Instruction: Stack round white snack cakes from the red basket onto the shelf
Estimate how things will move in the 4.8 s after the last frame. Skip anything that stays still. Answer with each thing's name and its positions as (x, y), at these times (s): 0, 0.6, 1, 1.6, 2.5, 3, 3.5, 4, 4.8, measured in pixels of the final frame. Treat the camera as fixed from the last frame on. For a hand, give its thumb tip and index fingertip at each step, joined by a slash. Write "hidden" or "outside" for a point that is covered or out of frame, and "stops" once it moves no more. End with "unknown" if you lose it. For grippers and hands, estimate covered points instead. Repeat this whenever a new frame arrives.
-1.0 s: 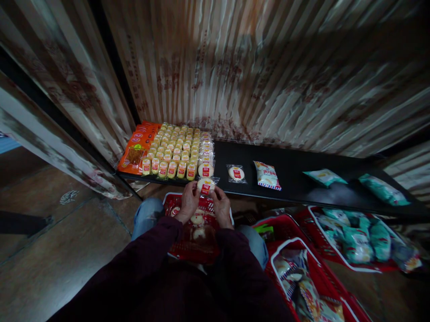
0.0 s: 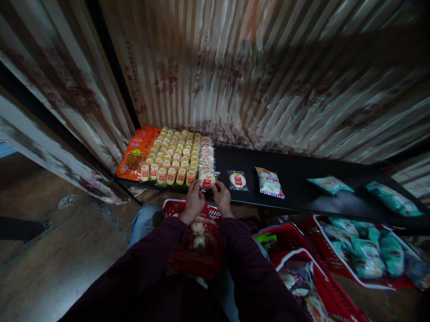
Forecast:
left hand: (199, 193)/(202, 180) (201, 202)/(208, 188) (201, 202)/(207, 188) (202, 194)/(208, 184) (203, 186)/(206, 174) (194, 188)/(196, 175) (190, 187)/(190, 174) (193, 177)/(194, 164) (198, 178)/(200, 165)
right hand: (213, 184)/(212, 182) (212, 185)/(214, 182) (220, 175)/(219, 172) (215, 173)/(216, 169) (211, 172)/(218, 167) (205, 181)/(211, 169) (194, 180)/(195, 168) (200, 180)/(202, 168) (201, 178)/(202, 167)

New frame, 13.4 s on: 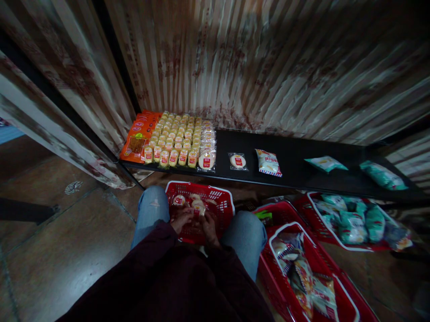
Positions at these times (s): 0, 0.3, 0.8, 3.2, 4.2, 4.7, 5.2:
round white snack cake in clear wrapper with red label: (199, 209) (197, 210) (199, 208) (233, 144) (227, 131) (224, 128) (222, 128)
left hand: (196, 215)/(195, 211) (195, 214)/(192, 211) (195, 211)/(195, 205) (230, 152)/(228, 145) (231, 137)/(230, 132) (230, 131)/(232, 130) unknown
right hand: (201, 214)/(199, 214) (203, 215)/(200, 214) (203, 210)/(201, 209) (238, 145)/(235, 147) (231, 132)/(231, 131) (229, 128)/(228, 127) (220, 134)/(218, 131)

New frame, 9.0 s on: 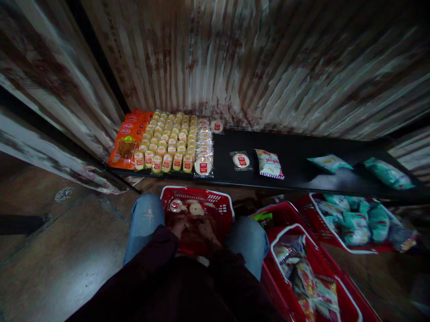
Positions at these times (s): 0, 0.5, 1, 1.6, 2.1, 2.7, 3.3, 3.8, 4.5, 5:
round white snack cake in clear wrapper with red label: hidden (193, 220) (194, 220) (198, 215) (199, 214) (195, 214) (195, 216) (197, 218) (200, 217) (201, 215)
left hand: (191, 220)/(188, 216) (188, 223)/(187, 213) (189, 222)/(188, 216) (191, 215)/(188, 210) (196, 209)/(199, 213) (193, 207)/(199, 210) (190, 208)/(195, 208) unknown

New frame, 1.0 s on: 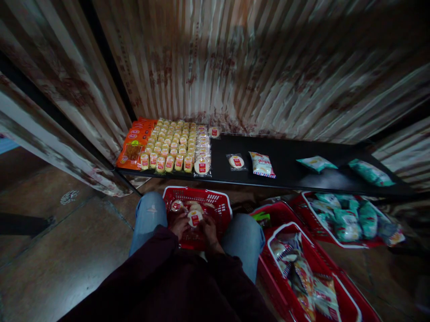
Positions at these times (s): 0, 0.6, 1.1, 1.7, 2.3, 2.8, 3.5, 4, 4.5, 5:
round white snack cake in clear wrapper with red label: (195, 217) (198, 211) (199, 210) (195, 211) (195, 213) (197, 214) (200, 213) (201, 212) (206, 211) (209, 210)
left hand: (190, 220)/(189, 214) (192, 213)/(189, 208) (196, 206)/(199, 210) (194, 204)/(199, 208) (191, 206)/(196, 206) unknown
right hand: (201, 220)/(201, 217) (204, 214)/(201, 207) (202, 215)/(201, 207) (199, 216)/(196, 211) (203, 216)/(202, 210) (204, 217)/(203, 210) (207, 219)/(205, 213) (207, 214)/(202, 214) (206, 213)/(203, 211) (212, 212)/(211, 209)

